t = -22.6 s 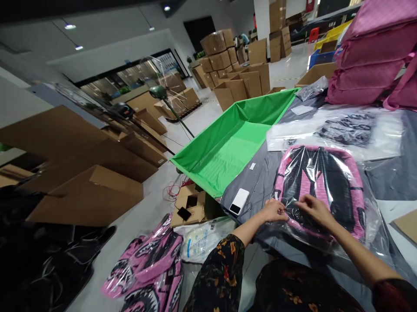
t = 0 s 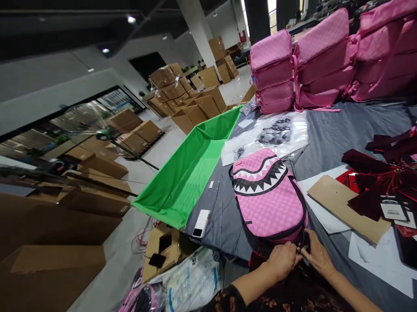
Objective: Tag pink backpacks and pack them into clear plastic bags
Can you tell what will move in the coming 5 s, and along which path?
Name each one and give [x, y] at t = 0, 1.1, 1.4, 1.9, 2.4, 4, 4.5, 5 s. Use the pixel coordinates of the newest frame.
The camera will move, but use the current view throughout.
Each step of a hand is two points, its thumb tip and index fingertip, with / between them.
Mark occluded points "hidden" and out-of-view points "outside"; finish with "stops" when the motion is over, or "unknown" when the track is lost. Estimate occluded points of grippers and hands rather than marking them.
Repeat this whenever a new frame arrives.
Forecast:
pink shark-mouth backpack: [268, 198] [270, 194] [275, 200] [264, 199] [254, 194] [250, 179] stops
translucent white paper sheet: [381, 258] hidden hidden hidden hidden [363, 232] [328, 245] [282, 218]
left hand: [300, 259]/[298, 256] [276, 127]/[281, 130] [297, 150]/[288, 164] [238, 156]/[242, 173] [205, 133]/[211, 154] unknown
right hand: [305, 246]/[302, 235] [283, 184]/[284, 187] [291, 198]/[301, 203] [249, 174]/[247, 162] [250, 148]/[252, 139] [391, 255]/[388, 258] [329, 259]/[326, 247] unknown

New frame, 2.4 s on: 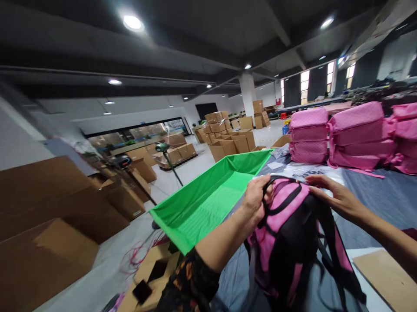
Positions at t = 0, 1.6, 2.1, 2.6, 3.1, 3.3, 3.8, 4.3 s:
pink shark-mouth backpack: [293, 238] [284, 222] stops
translucent white paper sheet: hidden outside outside [341, 273] [295, 189] [295, 188] [291, 193] [300, 198]
right hand: [306, 189]/[301, 183] outside outside unknown

